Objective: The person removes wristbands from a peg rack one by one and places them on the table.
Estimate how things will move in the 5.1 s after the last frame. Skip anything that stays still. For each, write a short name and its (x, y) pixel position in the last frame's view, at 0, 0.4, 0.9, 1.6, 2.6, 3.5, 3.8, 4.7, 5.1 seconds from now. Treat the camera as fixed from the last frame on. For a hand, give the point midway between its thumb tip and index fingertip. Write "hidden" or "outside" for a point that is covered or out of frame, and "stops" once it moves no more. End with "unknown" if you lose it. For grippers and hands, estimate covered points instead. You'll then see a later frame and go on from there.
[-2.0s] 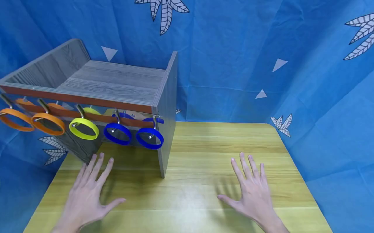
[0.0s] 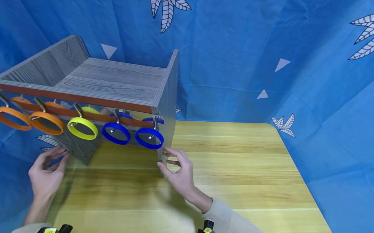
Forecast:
gray wooden rack with hooks: (105, 98) (104, 96) (105, 97) (112, 98) (132, 100) (154, 100) (162, 101) (180, 99) (190, 97)
orange wristband: (14, 118) (20, 116) (20, 116) (21, 120) (45, 125) (77, 126) (90, 127) (111, 126) (122, 121)
orange wristband: (46, 123) (49, 121) (49, 121) (63, 125) (89, 128) (116, 128) (120, 128) (144, 127) (159, 123)
yellow wristband: (82, 128) (88, 127) (89, 128) (93, 128) (120, 130) (149, 130) (160, 130) (179, 128) (188, 125)
left hand: (67, 150) (69, 144) (70, 144) (75, 148) (91, 152) (111, 152) (116, 152) (133, 151) (143, 148)
right hand: (163, 155) (161, 150) (161, 150) (168, 150) (186, 149) (205, 149) (209, 149) (225, 146) (232, 143)

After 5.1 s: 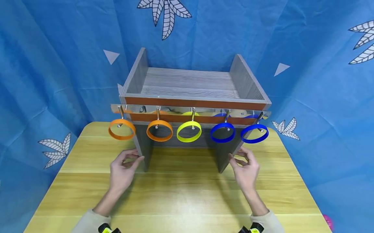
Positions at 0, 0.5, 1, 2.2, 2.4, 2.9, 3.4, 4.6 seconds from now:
orange wristband: (122, 129) (127, 130) (130, 130) (130, 130) (128, 130) (128, 130) (126, 129) (114, 140)
left hand: (143, 154) (147, 154) (146, 155) (118, 131) (119, 129) (127, 132) (124, 131) (109, 139)

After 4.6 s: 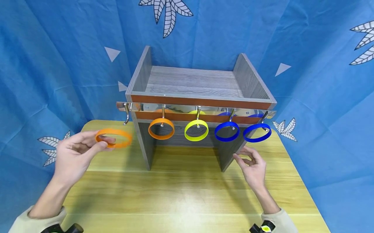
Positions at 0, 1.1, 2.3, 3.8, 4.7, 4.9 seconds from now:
orange wristband: (114, 138) (127, 166) (131, 187) (128, 192) stops
left hand: (109, 137) (123, 165) (129, 184) (124, 174) (141, 149) (143, 145)

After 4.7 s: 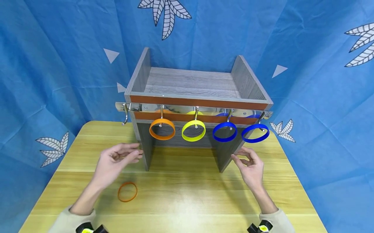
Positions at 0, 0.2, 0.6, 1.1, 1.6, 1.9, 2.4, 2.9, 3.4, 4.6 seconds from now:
orange wristband: (162, 129) (162, 129) (162, 129) (161, 129) (164, 130) (163, 129) (161, 130) (160, 130) (160, 131) (147, 157)
left hand: (139, 149) (141, 146) (145, 139) (154, 135) (156, 134) (155, 133) (152, 131) (151, 129) (150, 130) (139, 156)

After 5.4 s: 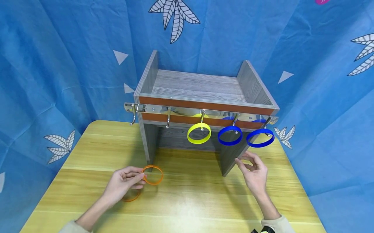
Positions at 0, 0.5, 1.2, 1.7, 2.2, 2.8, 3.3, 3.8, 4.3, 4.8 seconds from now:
orange wristband: (153, 175) (154, 185) (156, 191) stops
left hand: (147, 174) (148, 182) (151, 188) (153, 190) (149, 191) (150, 176) (162, 164) (172, 153) (181, 143) (188, 137)

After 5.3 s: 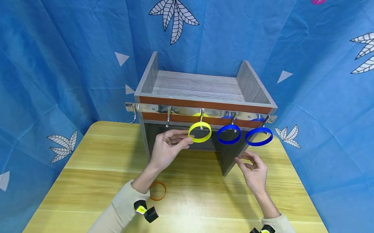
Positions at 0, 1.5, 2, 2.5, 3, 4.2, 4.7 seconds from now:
yellow wristband: (200, 132) (200, 133) (199, 134) (199, 135) (195, 140) (186, 160) (186, 170)
left hand: (192, 136) (191, 135) (190, 134) (190, 135) (186, 140) (180, 158) (180, 168)

